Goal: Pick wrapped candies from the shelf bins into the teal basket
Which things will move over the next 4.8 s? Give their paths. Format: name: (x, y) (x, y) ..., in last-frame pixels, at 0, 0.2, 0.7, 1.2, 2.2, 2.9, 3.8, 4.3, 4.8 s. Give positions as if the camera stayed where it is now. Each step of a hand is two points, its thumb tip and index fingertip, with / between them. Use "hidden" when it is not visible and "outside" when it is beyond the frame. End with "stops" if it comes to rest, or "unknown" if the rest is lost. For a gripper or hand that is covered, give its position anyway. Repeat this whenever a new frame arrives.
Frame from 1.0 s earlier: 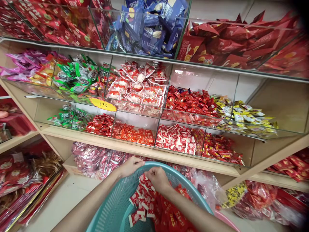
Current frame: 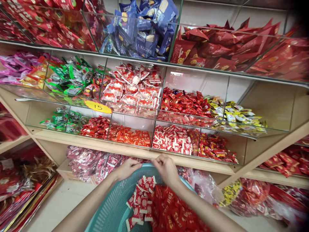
red and white wrapped candy: hidden hidden (160, 141) (149, 182) hidden hidden hidden hidden hidden
red and white wrapped candy: hidden hidden hidden hidden hidden (166, 147) (154, 180) (152, 180) hidden
right hand: (153, 158)/(157, 167) (160, 144)/(161, 147) (160, 141)/(159, 143) (152, 181)/(151, 187) (166, 146)/(171, 152) (164, 145)/(172, 151) (159, 180)/(158, 185) (155, 177)/(154, 180) (168, 142)/(168, 143)

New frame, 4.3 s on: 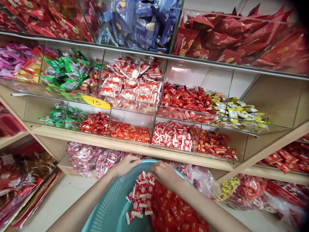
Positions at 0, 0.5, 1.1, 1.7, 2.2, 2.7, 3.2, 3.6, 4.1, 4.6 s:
teal plastic basket: (147, 202) (149, 199) (149, 197) (149, 201) (147, 202) (148, 199) (150, 198) stops
red and white wrapped candy: hidden hidden hidden (174, 134) (153, 178) (149, 176) hidden hidden hidden hidden
right hand: (154, 173)/(153, 175) (168, 139)/(168, 139) (163, 134)/(162, 136) (173, 136)/(171, 137) (157, 176)/(157, 180) (152, 173)/(151, 176) (169, 138)/(169, 140) (161, 139)/(164, 139) (164, 139)/(165, 139) (172, 135)/(172, 138)

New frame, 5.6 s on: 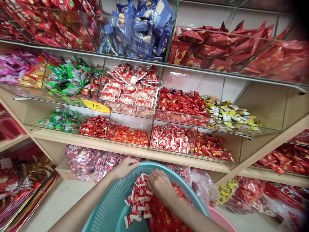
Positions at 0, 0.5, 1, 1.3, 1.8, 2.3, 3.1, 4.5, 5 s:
red and white wrapped candy: hidden hidden hidden hidden (167, 143) (154, 184) (152, 187) hidden hidden
red and white wrapped candy: hidden hidden hidden hidden hidden hidden hidden (173, 141) (159, 183)
right hand: (150, 180)/(151, 182) (170, 152)/(169, 155) (165, 145)/(167, 144) (165, 147)/(167, 145) (168, 146)/(169, 145) (154, 186)/(154, 182) (152, 190)/(152, 186) (173, 143)/(172, 145) (161, 180)/(163, 184)

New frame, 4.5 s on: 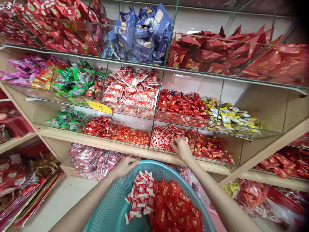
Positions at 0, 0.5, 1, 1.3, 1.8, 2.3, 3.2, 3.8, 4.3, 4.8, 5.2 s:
teal plastic basket: (149, 202) (149, 204) (147, 203) (147, 202) (150, 194) (150, 194) (147, 202) (148, 202) stops
red and white wrapped candy: (172, 142) (158, 183) (154, 186) (151, 183) hidden hidden hidden hidden hidden hidden hidden
red and white wrapped candy: hidden hidden hidden hidden hidden (172, 133) (152, 180) (151, 178) (152, 177) hidden hidden
right hand: (173, 143)/(172, 145) (161, 180)/(162, 183) (155, 184)/(159, 185) (153, 180)/(157, 183) (173, 140)/(171, 140) (173, 134)/(171, 135) (155, 180)/(154, 185) (155, 182)/(153, 179) (156, 175)/(156, 174) (187, 146)/(184, 146) (188, 145)/(186, 145)

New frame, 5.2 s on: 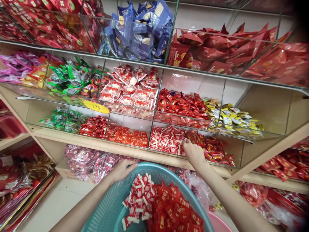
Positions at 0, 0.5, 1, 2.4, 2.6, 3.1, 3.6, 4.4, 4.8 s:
teal plastic basket: (147, 204) (146, 207) (145, 211) (147, 205) (146, 203) (145, 200) (145, 203) (147, 206) (147, 206)
red and white wrapped candy: (184, 142) (186, 144) (168, 153) (129, 191) hidden hidden hidden hidden hidden
red and white wrapped candy: hidden hidden hidden hidden hidden hidden (156, 138) (165, 152) (132, 190)
right hand: (188, 147)/(186, 146) (189, 148)/(187, 149) (173, 155)/(172, 159) (132, 195)/(130, 194) (137, 177)/(137, 175) (155, 140)/(157, 138) (156, 140)/(157, 137) (162, 151)/(161, 155) (136, 188)/(136, 190)

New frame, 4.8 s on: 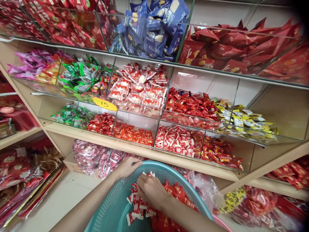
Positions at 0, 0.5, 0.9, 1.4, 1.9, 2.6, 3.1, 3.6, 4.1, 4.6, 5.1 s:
teal plastic basket: (151, 203) (151, 203) (152, 200) (152, 197) (150, 197) (151, 203) (149, 202) (149, 201) (149, 199) (152, 197) (151, 198)
red and white wrapped candy: hidden hidden hidden hidden (167, 137) (165, 143) (149, 168) (149, 170) hidden hidden hidden
right hand: (141, 185)/(140, 187) (136, 189)/(136, 189) (136, 190)/(137, 189) (165, 139)/(166, 142) (166, 138)/(165, 142) (172, 145)/(171, 150) (154, 167)/(155, 169) (154, 169)/(154, 170) (156, 156)/(158, 159) (164, 139)/(165, 138) (165, 138)/(165, 138)

